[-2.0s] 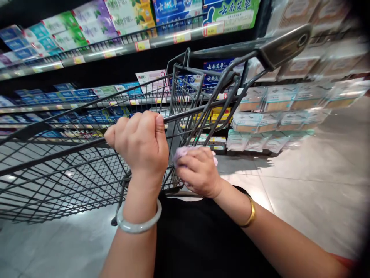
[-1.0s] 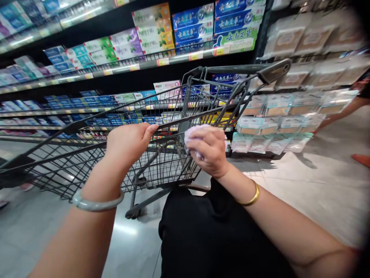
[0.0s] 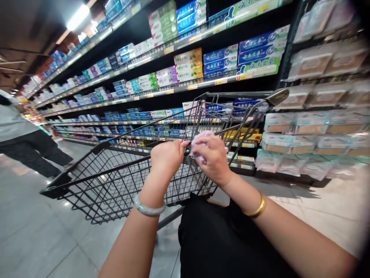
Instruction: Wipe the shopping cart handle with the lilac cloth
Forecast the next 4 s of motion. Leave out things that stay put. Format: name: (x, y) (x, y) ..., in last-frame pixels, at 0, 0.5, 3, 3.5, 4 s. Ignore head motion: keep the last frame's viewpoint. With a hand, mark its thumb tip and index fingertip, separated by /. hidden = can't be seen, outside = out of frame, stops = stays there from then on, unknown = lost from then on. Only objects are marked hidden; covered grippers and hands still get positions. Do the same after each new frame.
dark wire shopping cart: (156, 166) (139, 175) (165, 172) (172, 164) (175, 159)
lilac cloth: (202, 144) (202, 137) (208, 150) (201, 144) (201, 144)
left hand: (186, 141)/(177, 150) (184, 139)/(175, 147) (204, 130)/(195, 136) (196, 134)/(191, 135) (199, 131)/(191, 132)
right hand: (199, 151)/(195, 152) (199, 144)/(195, 140) (206, 150)/(208, 142) (202, 150)/(202, 141) (200, 151)/(201, 142)

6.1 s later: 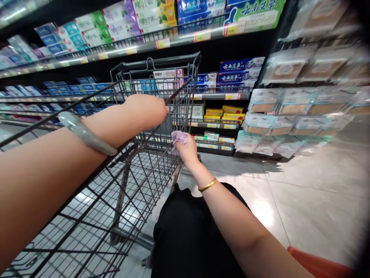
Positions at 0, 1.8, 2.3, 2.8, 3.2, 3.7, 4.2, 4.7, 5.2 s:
dark wire shopping cart: (121, 162) hidden (115, 172) (114, 174) (115, 167) (122, 167) (119, 167) stops
lilac cloth: (179, 141) (150, 149) (162, 145) (155, 154) (170, 145) (149, 157) (163, 145) (169, 146) (174, 146)
right hand: (173, 142)/(174, 135) (151, 156)/(150, 139) (158, 152)/(161, 135) (152, 164)/(146, 149) (167, 151)/(168, 138) (154, 160)/(152, 143) (164, 152)/(163, 139) (167, 152)/(168, 141) (173, 149)/(175, 139)

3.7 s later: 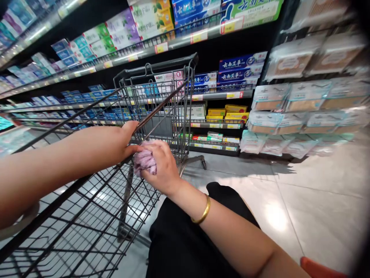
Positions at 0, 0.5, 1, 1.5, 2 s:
dark wire shopping cart: (119, 170) (115, 170) (114, 172) (115, 172) (111, 173)
lilac cloth: (145, 161) (160, 148) (166, 149) (172, 148) (173, 157)
right hand: (150, 163)/(147, 146) (161, 155)/(159, 142) (165, 155)/(165, 144) (171, 151)/(172, 142) (171, 155)/(173, 149)

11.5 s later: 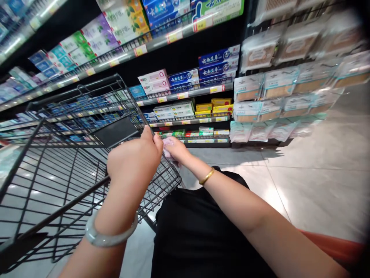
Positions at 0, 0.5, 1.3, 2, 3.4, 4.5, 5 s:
dark wire shopping cart: (95, 166) (99, 161) (103, 161) (81, 175) (80, 173) (86, 167) (89, 159)
lilac cloth: (168, 146) (170, 150) (174, 157) (167, 151) (179, 147) (178, 134) (170, 138)
left hand: (154, 136)/(143, 127) (157, 133)/(147, 127) (159, 134)/(146, 125) (131, 167)/(116, 186) (148, 152)/(137, 162) (155, 142)/(144, 151) (153, 130)/(145, 136)

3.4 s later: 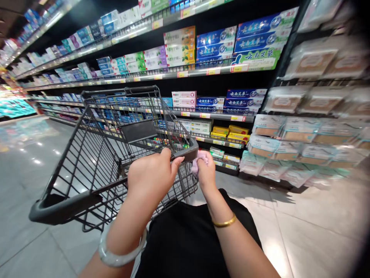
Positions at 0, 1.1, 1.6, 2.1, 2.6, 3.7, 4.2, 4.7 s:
dark wire shopping cart: (127, 158) (132, 155) (132, 149) (130, 145) (140, 141) (147, 143) (145, 142) (141, 141)
lilac cloth: (200, 161) (202, 149) (193, 150) (189, 140) (190, 142) (194, 159) (195, 147) (182, 143)
left hand: (180, 158)/(165, 163) (186, 151)/(172, 156) (184, 140)/(175, 143) (184, 135)/(176, 138) (187, 130)/(179, 133) (167, 145)/(156, 150) (166, 145)/(156, 152) (165, 146)/(157, 155)
right hand: (199, 160)/(198, 155) (200, 154)/(201, 143) (192, 154)/(193, 145) (189, 146)/(190, 137) (190, 148)/(189, 139) (192, 155)/(193, 150) (191, 149)/(192, 142) (182, 149)/(182, 140)

